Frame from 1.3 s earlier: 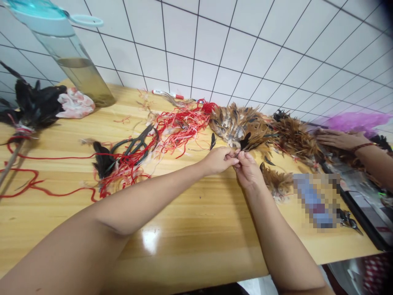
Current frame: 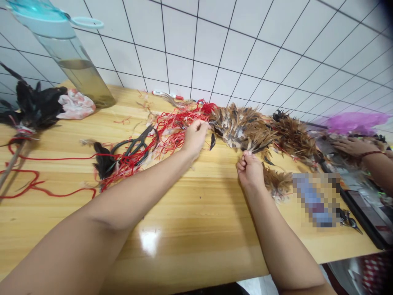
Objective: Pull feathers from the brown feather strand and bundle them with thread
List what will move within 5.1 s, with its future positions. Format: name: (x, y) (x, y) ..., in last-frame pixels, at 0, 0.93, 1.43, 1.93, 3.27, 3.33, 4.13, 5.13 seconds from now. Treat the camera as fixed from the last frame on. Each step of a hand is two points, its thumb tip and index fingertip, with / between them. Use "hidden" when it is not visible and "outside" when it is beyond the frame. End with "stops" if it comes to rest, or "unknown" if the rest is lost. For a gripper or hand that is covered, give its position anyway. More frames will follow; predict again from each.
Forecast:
small brown feather bundle: (251, 144) (249, 144) (247, 144) (240, 144) (232, 147) (232, 147) (230, 144) (231, 143)
left hand: (208, 123)/(211, 128) (221, 145)/(217, 146) (217, 144)/(218, 147) (233, 152)/(228, 151) (233, 159)/(229, 158) stops
right hand: (244, 149)/(245, 154) (243, 148)/(241, 155) (241, 150)/(238, 156) (235, 153)/(233, 158) (227, 157)/(226, 164) stops

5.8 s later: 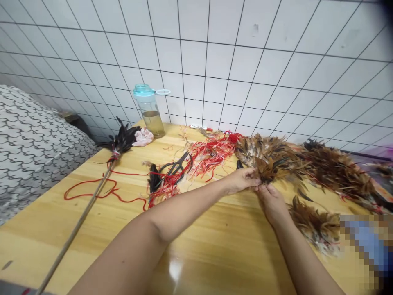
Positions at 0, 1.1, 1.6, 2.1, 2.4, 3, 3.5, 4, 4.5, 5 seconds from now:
small brown feather bundle: (266, 172) (267, 171) (268, 171) (270, 171) (266, 171) (260, 181) (252, 173) (261, 171) (251, 179) (256, 178)
short red thread: hidden hidden hidden (213, 175) (208, 162) (250, 189) (243, 181) (233, 179) (244, 185) (241, 182)

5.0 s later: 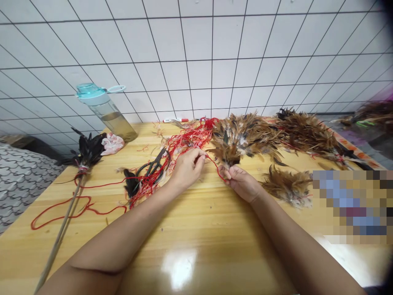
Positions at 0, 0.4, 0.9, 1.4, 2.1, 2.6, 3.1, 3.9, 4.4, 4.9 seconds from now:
small brown feather bundle: (227, 157) (229, 160) (228, 155) (224, 160) (209, 190) (226, 155) (216, 171) (208, 191) (226, 157) (224, 157)
short red thread: (214, 165) (218, 170) (216, 162) (228, 174) (218, 179) (224, 171) (223, 172) (216, 183) (221, 171) (223, 171)
left hand: (203, 157)/(205, 160) (209, 161)/(211, 166) (204, 157)/(207, 160) (223, 180)/(224, 183) (219, 172)/(218, 177) (218, 176)/(220, 178) (222, 180)/(221, 182) (216, 178)/(214, 184) (216, 172)/(217, 176) (219, 179)/(222, 183)
right hand: (229, 168)/(232, 178) (228, 175)/(229, 183) (228, 168)/(229, 175) (235, 168)/(231, 172) (222, 184)/(219, 187) (230, 167)/(227, 175) (228, 176)/(226, 180) (221, 189)/(217, 192) (226, 170)/(226, 179) (222, 171)/(225, 179)

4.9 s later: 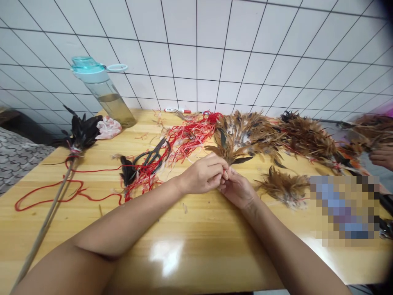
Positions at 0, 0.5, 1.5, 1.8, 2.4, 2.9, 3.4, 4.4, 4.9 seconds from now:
small brown feather bundle: (228, 153) (227, 156) (224, 158) (227, 158) (227, 162) (233, 167) (232, 164) (225, 157) (224, 155)
left hand: (222, 175)/(224, 179) (224, 167)/(223, 170) (221, 168)/(227, 173) (223, 165)/(227, 170) (219, 171)/(225, 175) (223, 170)/(227, 173) (221, 173)/(225, 171) (222, 172)/(226, 170) (223, 175)/(225, 174)
right hand: (225, 168)/(227, 176) (223, 166)/(224, 177) (223, 171)/(227, 182) (226, 170)/(223, 180) (223, 178)/(219, 186) (223, 178)/(217, 184) (219, 174)/(218, 177) (229, 170)/(232, 185) (227, 167)/(230, 183)

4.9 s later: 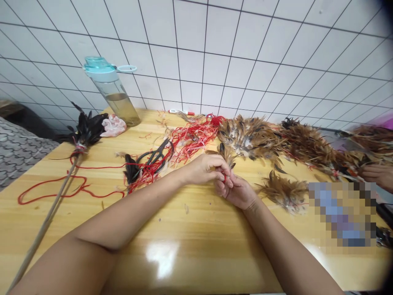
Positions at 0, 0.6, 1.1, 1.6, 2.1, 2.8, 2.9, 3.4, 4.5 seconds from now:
left hand: (226, 177)/(228, 176) (228, 171)/(227, 171) (228, 166)/(227, 166) (229, 168)/(225, 167) (227, 172)/(225, 172) (228, 169)/(227, 167) (228, 169)/(226, 167) (228, 169)/(227, 169) (227, 171)/(226, 164)
right hand: (230, 170)/(232, 186) (225, 176)/(221, 183) (226, 173)/(225, 184) (227, 174)/(226, 185) (228, 173)/(227, 185) (228, 172)/(228, 182) (228, 172)/(228, 182) (226, 170)/(226, 181) (227, 169)/(228, 173)

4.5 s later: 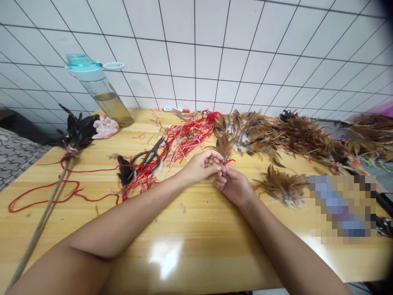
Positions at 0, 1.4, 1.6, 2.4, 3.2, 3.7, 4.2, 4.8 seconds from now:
right hand: (223, 166)/(224, 169) (221, 165)/(220, 167) (218, 166)/(216, 169) (222, 165)/(224, 170) (222, 164)/(224, 170) (224, 162)/(225, 171) (220, 167)/(223, 170) (218, 164)/(218, 169)

